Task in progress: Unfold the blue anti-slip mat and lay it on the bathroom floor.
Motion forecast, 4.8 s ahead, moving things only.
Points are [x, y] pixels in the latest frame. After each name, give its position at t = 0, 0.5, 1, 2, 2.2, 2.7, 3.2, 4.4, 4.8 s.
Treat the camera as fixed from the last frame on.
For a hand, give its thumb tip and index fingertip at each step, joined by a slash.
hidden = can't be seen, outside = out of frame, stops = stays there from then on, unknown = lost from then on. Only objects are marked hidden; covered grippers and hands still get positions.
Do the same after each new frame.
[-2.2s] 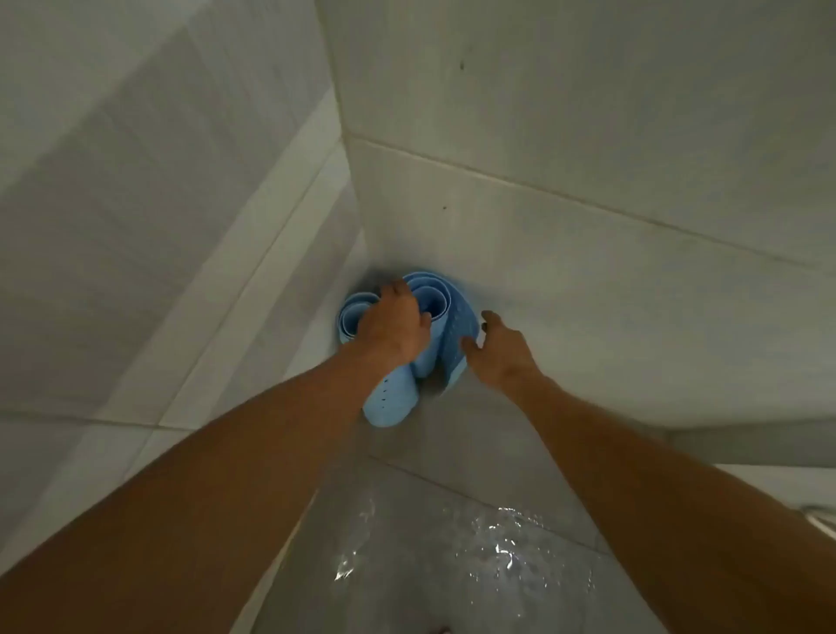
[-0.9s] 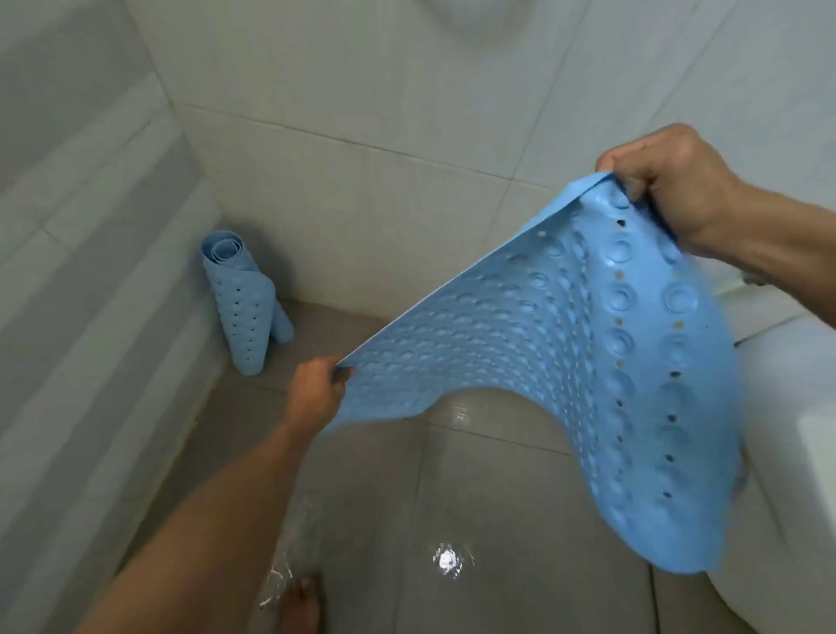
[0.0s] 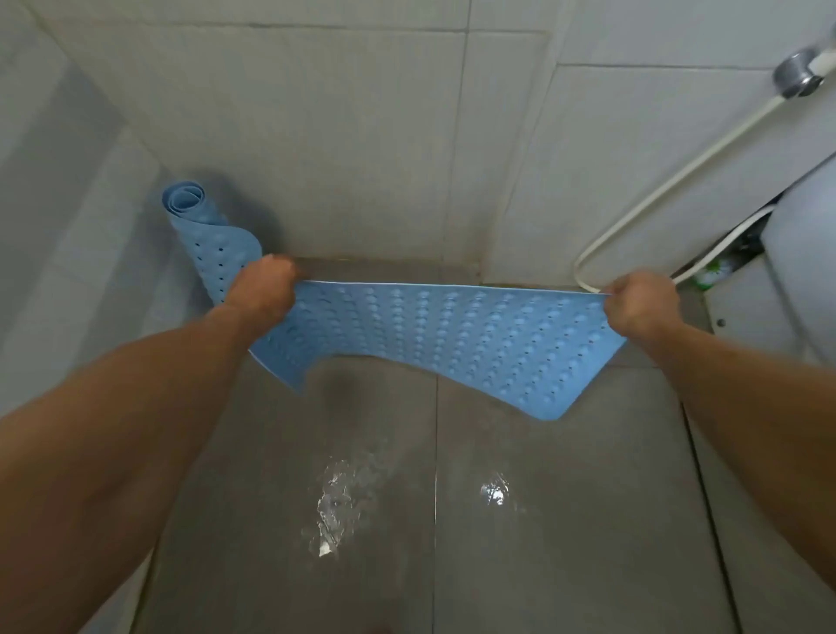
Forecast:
blue anti-slip mat: [438, 331] [449, 337] [441, 379] [451, 417] [455, 414] [461, 417] [459, 418] [451, 415] [451, 415]
left hand: [280, 288]/[298, 279] [324, 384]/[346, 357] [344, 436]/[373, 407] [380, 489]/[398, 461] [389, 443]/[377, 414] [389, 447]/[374, 418] [390, 452]/[373, 423] [398, 372]/[378, 351] [398, 371]/[379, 350]
right hand: [615, 301]/[613, 299] [588, 374]/[583, 364] [531, 411]/[539, 402] [506, 432]/[527, 415] [497, 432]/[518, 413] [498, 439]/[521, 420] [498, 438]/[521, 420] [415, 369]/[431, 353] [413, 370]/[429, 354]

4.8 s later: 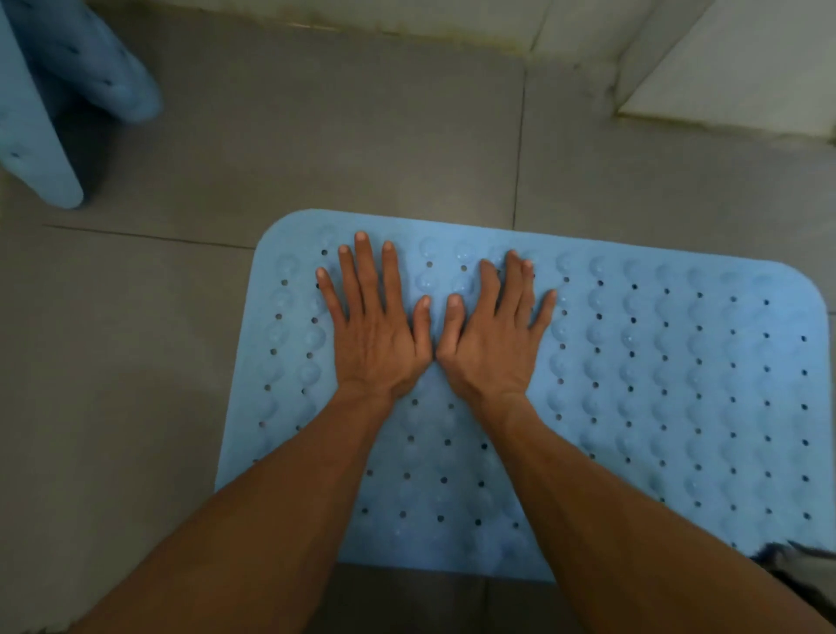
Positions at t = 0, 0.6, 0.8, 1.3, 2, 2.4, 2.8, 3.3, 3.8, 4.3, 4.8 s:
left hand: [423, 298]/[381, 247] [425, 302]/[384, 254] [433, 303]/[394, 256] [696, 330]/[654, 283] [688, 318]/[660, 266] [682, 322]/[642, 277] [648, 350]/[628, 301] [497, 404]/[462, 352] [501, 419]/[461, 367] [497, 416]/[460, 362] [515, 461]/[460, 382]
right hand: [457, 298]/[492, 265] [471, 300]/[493, 262] [515, 309]/[517, 274] [724, 336]/[728, 307] [733, 323]/[756, 298] [727, 329]/[752, 300] [736, 343]/[752, 310] [567, 418]/[583, 384] [563, 426]/[586, 388] [551, 421]/[578, 391] [592, 456]/[605, 398]

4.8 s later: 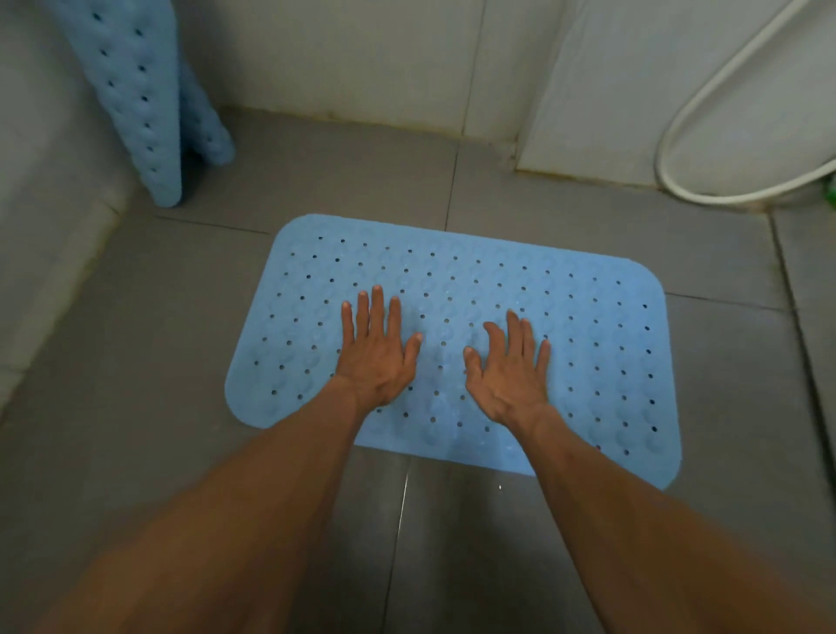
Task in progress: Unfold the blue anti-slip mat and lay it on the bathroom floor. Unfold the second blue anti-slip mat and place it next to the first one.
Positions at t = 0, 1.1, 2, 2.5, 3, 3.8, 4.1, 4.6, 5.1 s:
blue anti-slip mat: [137, 85] [137, 85] [206, 86] [222, 112] [293, 119] [564, 322] [477, 348] [480, 374] [449, 412]

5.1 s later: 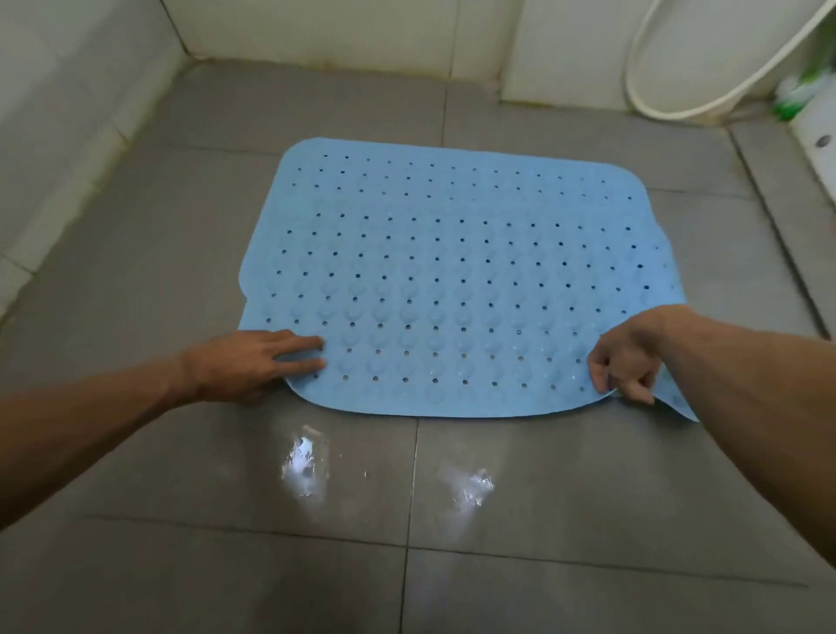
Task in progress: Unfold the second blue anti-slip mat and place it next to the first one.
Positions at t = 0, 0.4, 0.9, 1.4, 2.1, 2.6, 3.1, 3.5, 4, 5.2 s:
blue anti-slip mat: [457, 314] [435, 375] [432, 421] [435, 457] [448, 489] [455, 475] stops
left hand: [268, 381]/[314, 359] [239, 438]/[293, 409] [335, 414]/[327, 342] [346, 432]/[333, 370] [345, 467]/[329, 399] [326, 420]/[309, 369] [344, 365]/[318, 325] [347, 351]/[319, 311] [358, 354]/[333, 309] [470, 350]/[437, 322]
right hand: [632, 384]/[616, 388] [632, 445]/[607, 453] [533, 379]/[542, 356] [502, 416]/[527, 377] [508, 441]/[533, 399] [448, 406]/[469, 362] [390, 365]/[405, 335] [400, 353]/[416, 336] [399, 355]/[430, 335] [531, 370]/[539, 350]

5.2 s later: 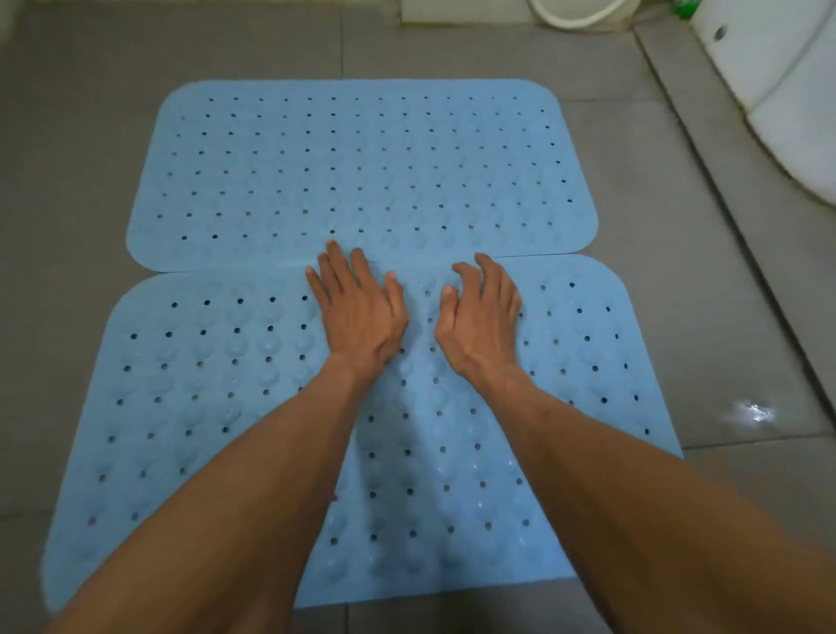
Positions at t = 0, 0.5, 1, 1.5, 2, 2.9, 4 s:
left hand: [389, 281]/[353, 259] [472, 282]/[434, 252] [473, 287]/[442, 252] [473, 288]/[449, 266] [330, 404]/[310, 375] [335, 416]/[299, 377] [286, 396]/[253, 373]
right hand: [451, 290]/[460, 271] [531, 282]/[543, 267] [522, 286]/[539, 268] [524, 286]/[540, 267] [424, 379]/[443, 347] [377, 416]/[411, 379] [394, 376]/[414, 348]

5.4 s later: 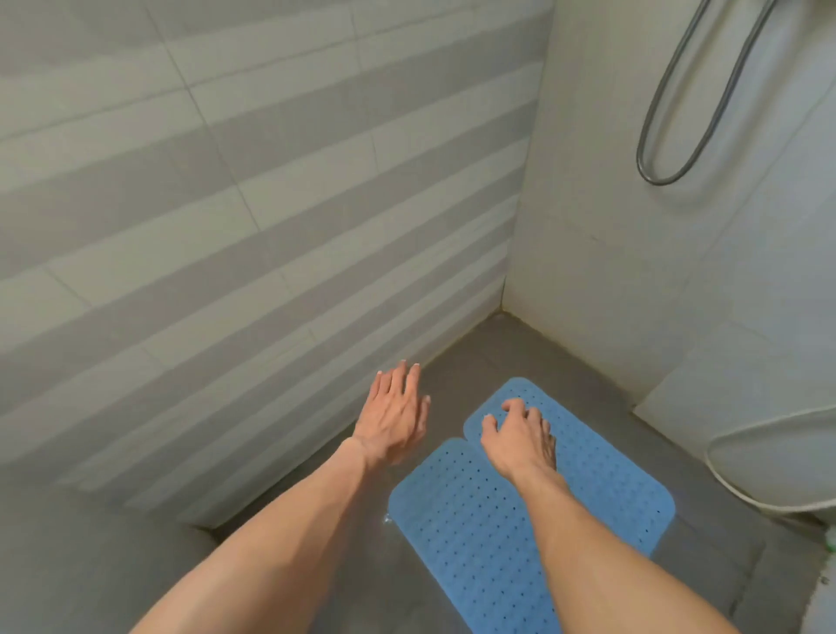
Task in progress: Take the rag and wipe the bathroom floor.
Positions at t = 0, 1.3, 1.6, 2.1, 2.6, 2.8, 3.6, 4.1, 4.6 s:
brown rag: hidden outside outside outside [253, 354] [313, 371] [362, 465] [379, 466] [383, 455]
left hand: [425, 393]/[410, 364] outside outside outside [176, 357]/[184, 344] [262, 369]/[271, 362] [343, 442]/[346, 440] [375, 443]/[377, 431] [383, 442]/[384, 425]
right hand: [492, 416]/[508, 407] outside outside outside [274, 339]/[284, 334] [347, 367]/[350, 365] [382, 472]/[382, 470] [391, 466]/[391, 461] [385, 460]/[398, 447]

